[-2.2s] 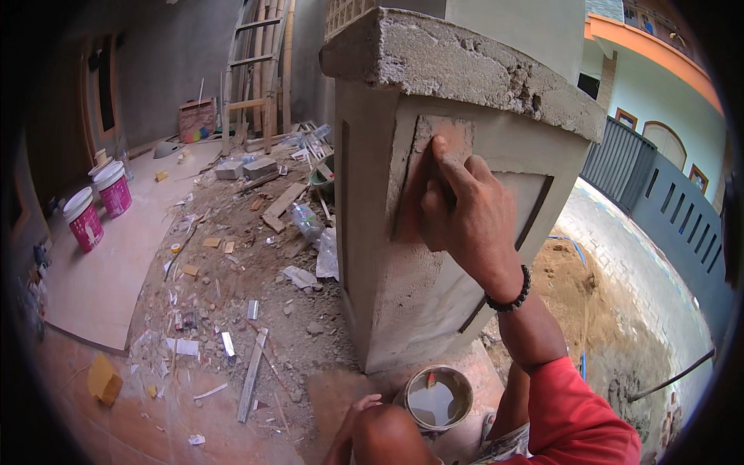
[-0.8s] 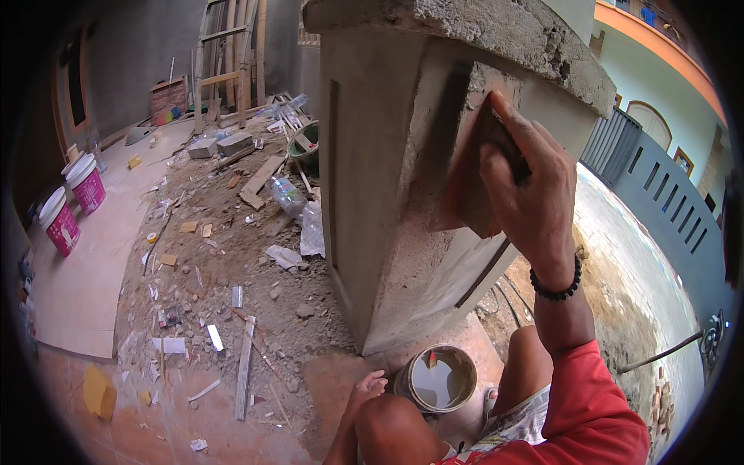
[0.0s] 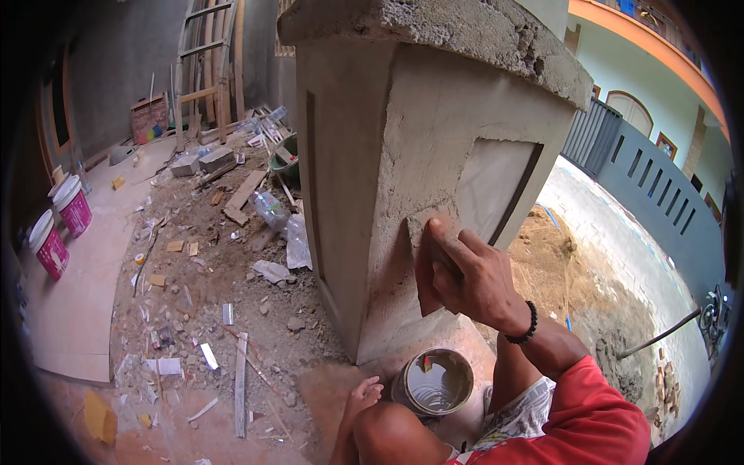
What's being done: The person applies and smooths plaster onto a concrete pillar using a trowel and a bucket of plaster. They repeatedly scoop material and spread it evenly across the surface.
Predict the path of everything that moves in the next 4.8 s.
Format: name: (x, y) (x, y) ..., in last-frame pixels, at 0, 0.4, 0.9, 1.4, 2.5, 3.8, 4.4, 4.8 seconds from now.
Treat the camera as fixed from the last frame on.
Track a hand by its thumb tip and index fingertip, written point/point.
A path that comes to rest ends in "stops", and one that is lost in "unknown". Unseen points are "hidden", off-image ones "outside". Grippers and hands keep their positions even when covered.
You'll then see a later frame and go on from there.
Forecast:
rectangular plastering trowel with wooden handle: (435, 260) (425, 224) (444, 192) (418, 219) (443, 392) (328, 281) (360, 139) (366, 135)
right hand: (445, 258)/(438, 207) (439, 232)/(434, 179) (455, 201)/(460, 148) (434, 231)/(426, 176) (441, 394)/(439, 389) (380, 367)/(369, 372) (398, 368)/(388, 369) (400, 371)/(389, 371)

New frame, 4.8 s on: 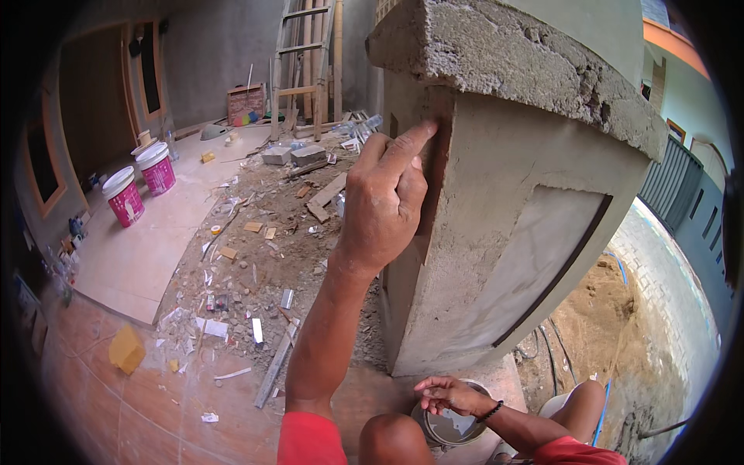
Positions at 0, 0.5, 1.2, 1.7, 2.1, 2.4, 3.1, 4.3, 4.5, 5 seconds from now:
rectangular plastering trowel with wooden handle: (430, 165) (406, 178) (404, 182) (407, 204) (419, 252) (415, 172) (432, 289) (449, 208) (443, 274) (439, 250)
left hand: (409, 161)/(428, 125) (389, 168)/(397, 141) (400, 169)/(397, 142) (418, 225)/(406, 166) (424, 261)/(426, 214) (419, 194)/(416, 126) (429, 287)/(441, 241) (445, 224)/(462, 163) (438, 277)/(446, 225) (440, 259)/(448, 203)
right hand: (425, 393)/(416, 390) (428, 400)/(418, 395) (444, 405)/(436, 402) (450, 410)/(439, 406) (496, 427)/(482, 423) (506, 433)/(492, 429) (494, 433)/(481, 427) (504, 440)/(490, 435) (504, 443)/(490, 437) (496, 438)/(484, 431)

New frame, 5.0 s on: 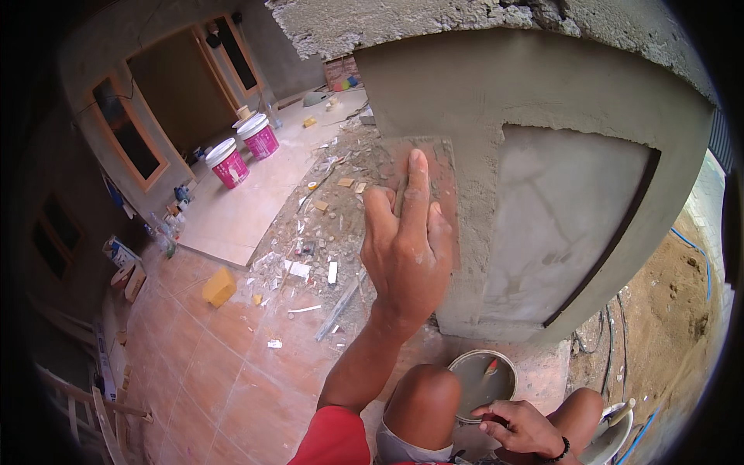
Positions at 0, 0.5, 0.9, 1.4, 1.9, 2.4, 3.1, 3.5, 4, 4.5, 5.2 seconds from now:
rectangular plastering trowel with wooden handle: (418, 200) (420, 241) (339, 162) (406, 141) (379, 130) (437, 230) (401, 308) (485, 348) (479, 362) (489, 357) (494, 390)
left hand: (429, 211)/(419, 155) (423, 248)/(411, 204) (350, 162)/(343, 115) (408, 136)/(409, 98) (400, 153)/(378, 94) (390, 209)/(390, 166) (386, 285)/(371, 251) (459, 359)/(479, 342) (461, 375)/(477, 348) (461, 377)/(485, 335) (470, 372)/(485, 352)
right hand: (484, 426)/(478, 413) (488, 425)/(482, 410) (490, 404)/(487, 395) (499, 394)/(495, 388) (483, 399)/(482, 391) (467, 419)/(464, 404) (475, 439)/(476, 421) (468, 440)/(468, 421) (475, 435)/(475, 421) (506, 432)/(509, 417) unknown

